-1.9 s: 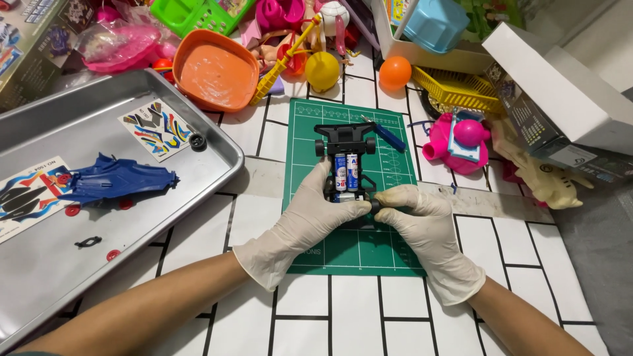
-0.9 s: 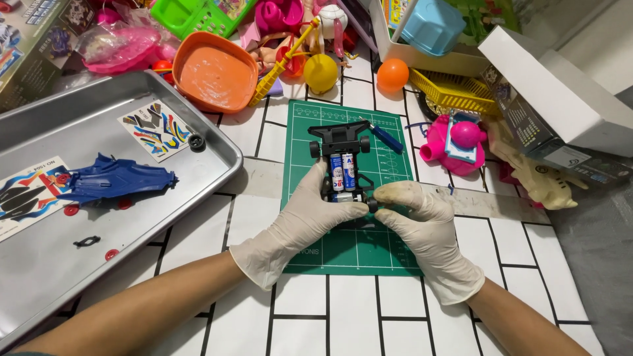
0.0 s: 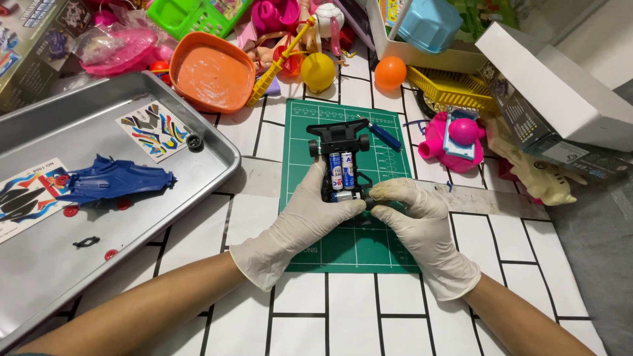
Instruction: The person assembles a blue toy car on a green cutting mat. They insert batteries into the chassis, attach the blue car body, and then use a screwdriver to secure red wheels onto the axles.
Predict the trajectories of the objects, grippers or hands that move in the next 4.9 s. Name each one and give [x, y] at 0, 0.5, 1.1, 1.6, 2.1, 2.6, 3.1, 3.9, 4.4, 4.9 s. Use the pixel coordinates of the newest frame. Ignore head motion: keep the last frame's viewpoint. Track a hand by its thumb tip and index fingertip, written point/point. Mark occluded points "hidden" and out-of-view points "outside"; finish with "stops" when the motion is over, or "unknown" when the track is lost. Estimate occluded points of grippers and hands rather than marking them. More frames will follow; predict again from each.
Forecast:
black toy car chassis: [342, 173] [340, 176] [339, 177] [342, 174] [344, 187] [346, 190] [350, 192] stops
blue and white AA battery: [335, 171] [333, 174] [333, 175] [335, 172] [338, 182] [339, 186] [343, 187] stops
blue and white AA battery: [347, 170] [346, 173] [345, 175] [347, 172] [349, 181] [351, 187] [354, 188] stops
left hand: [367, 203]/[341, 154] [356, 208]/[348, 162] [356, 208]/[348, 169] [365, 191]/[350, 170] [368, 192]/[361, 176] [371, 197]/[363, 184] [372, 199]/[365, 191] stops
right hand: [368, 208]/[375, 195] [360, 212]/[369, 204] [357, 210]/[366, 206] [366, 213]/[371, 199] [397, 172]/[396, 150] [359, 167]/[364, 135] [360, 170]/[362, 144] [364, 169]/[362, 145] [370, 171]/[360, 137] [373, 169]/[358, 136]

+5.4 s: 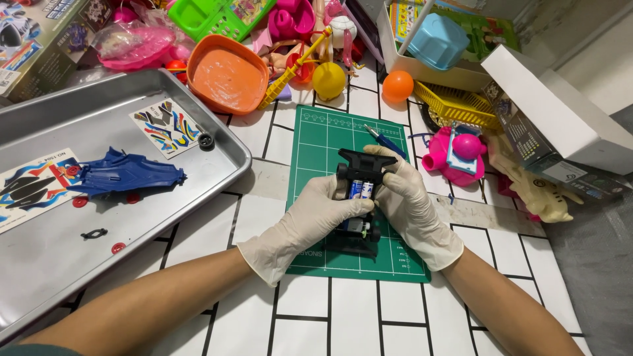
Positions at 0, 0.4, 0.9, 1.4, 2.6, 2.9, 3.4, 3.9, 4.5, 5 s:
black toy car chassis: [361, 199] [361, 198] [361, 198] [361, 199] [362, 200] [355, 190] [352, 211] [336, 172] [345, 179] [352, 182]
blue and white AA battery: [355, 193] [355, 192] [355, 194] [355, 194] [356, 195] [350, 186] [338, 177] [326, 168] [336, 176] [345, 181]
blue and white AA battery: [367, 194] [367, 193] [367, 194] [367, 195] [367, 196] [361, 186] [350, 176] [339, 166] [348, 177] [357, 181]
left hand: [381, 207]/[374, 195] [382, 207]/[375, 196] [381, 207]/[374, 195] [380, 209]/[374, 195] [382, 210]/[374, 198] [379, 196]/[371, 185] [347, 188]/[346, 184] [348, 154]/[346, 159] [352, 169]/[353, 164] [363, 169]/[364, 163]
right hand: [383, 175]/[369, 144] [384, 173]/[369, 143] [384, 172]/[369, 144] [385, 172]/[368, 146] [390, 170]/[368, 146] [425, 144]/[404, 124] [286, 151]/[275, 124] [371, 185]/[367, 173] [373, 172]/[368, 152] [356, 178]/[363, 166]

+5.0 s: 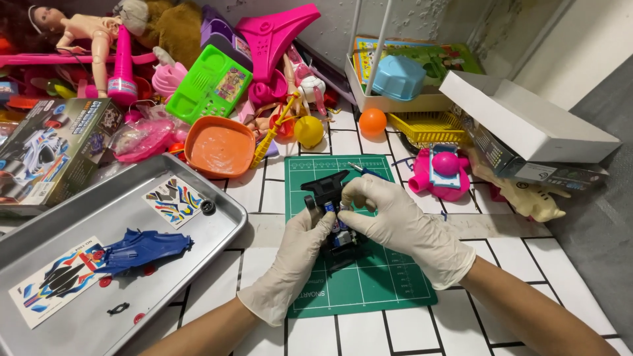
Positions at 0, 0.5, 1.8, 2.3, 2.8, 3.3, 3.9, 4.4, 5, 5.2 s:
black toy car chassis: [334, 218] [329, 215] [312, 217] [340, 213] [358, 192] [336, 208] [319, 213] [318, 214] [318, 202] [313, 198]
blue and white AA battery: [332, 217] [327, 210] [300, 187] [220, 180] [149, 173] stops
blue and white AA battery: [342, 215] [366, 205] hidden hidden hidden [188, 202] stops
blue toy car body: [143, 250] [143, 250] [143, 250] [143, 250] [139, 237] [147, 179] [306, 155] [371, 212] [363, 214] [363, 214]
black plastic battery clip: hidden hidden hidden hidden hidden [118, 237] [118, 237] [118, 237] [118, 237] [143, 228]
left hand: [340, 204]/[343, 198] [315, 192]/[332, 193] [301, 185]/[319, 192] [345, 210]/[339, 203] [348, 235]/[348, 225] [332, 209]/[332, 195] [307, 199]/[328, 196] [308, 202]/[323, 201] [292, 199]/[303, 194] [276, 190]/[287, 185]
right hand: [338, 213]/[341, 201] [358, 187]/[338, 188] [284, 197]/[282, 191] [149, 223]/[165, 209] [149, 246]/[143, 241] [161, 174]/[140, 164] [323, 154]/[319, 149] [389, 224]/[391, 227] [144, 220]/[125, 223] [160, 228]/[157, 225]

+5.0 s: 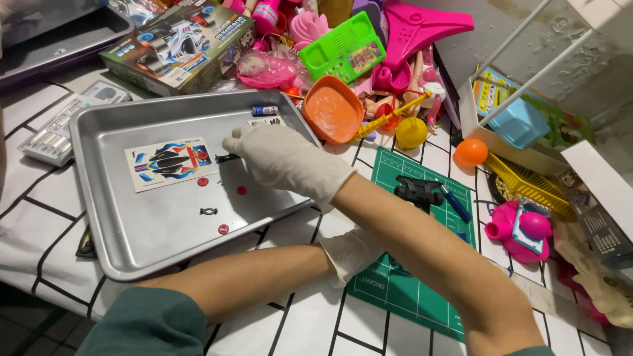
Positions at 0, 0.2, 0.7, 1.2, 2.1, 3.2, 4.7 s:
black toy car chassis: [414, 213] [419, 207] [421, 230] [427, 233] [417, 230] [422, 233] [418, 236]
black plastic battery clip: [228, 157] [235, 158] [419, 187] [423, 228] [411, 230] [418, 227] [423, 232]
left hand: [391, 198]/[402, 198] [385, 184]/[397, 184] [439, 206]/[451, 209] [440, 208]/[454, 216] [426, 196]/[432, 202] [434, 198]/[439, 204] [435, 226]/[427, 211]
right hand: [250, 153]/[232, 147] [248, 165]/[246, 161] [420, 206]/[419, 195] [429, 232]/[429, 223] [411, 252]/[413, 247] [426, 231]/[421, 221] [433, 232]/[428, 222]

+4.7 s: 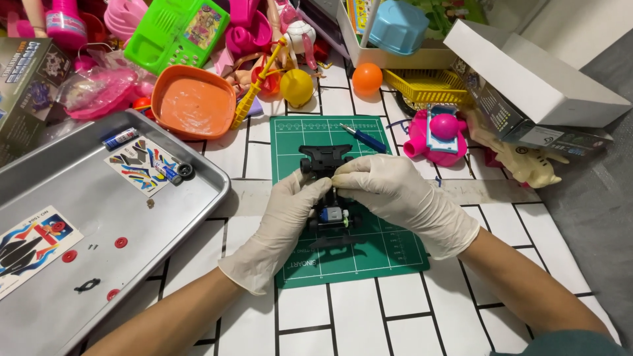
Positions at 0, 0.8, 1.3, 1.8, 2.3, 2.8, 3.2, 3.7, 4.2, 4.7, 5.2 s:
blue toy car body: [378, 194] [378, 194] [378, 194] [378, 194] [379, 191] [387, 169] [376, 155] [353, 149] [354, 165] [359, 171] [352, 177]
left hand: [337, 180]/[331, 165] [340, 184]/[331, 162] [340, 185]/[334, 164] [336, 181]/[333, 165] [324, 174]/[323, 156] [322, 175]/[324, 157] [324, 176]/[318, 158] [339, 179]/[316, 159] [334, 186]/[322, 160] [288, 157]/[323, 151] [287, 159]/[323, 152]
right hand: [342, 185]/[331, 178] [341, 186]/[334, 182] [346, 184]/[338, 184] [379, 172]/[371, 167] [389, 219]/[371, 168] [399, 178]/[384, 152] [376, 147]/[369, 133] [345, 160]/[343, 141] [378, 182]/[347, 153] [383, 189]/[358, 146] [373, 203]/[349, 153]

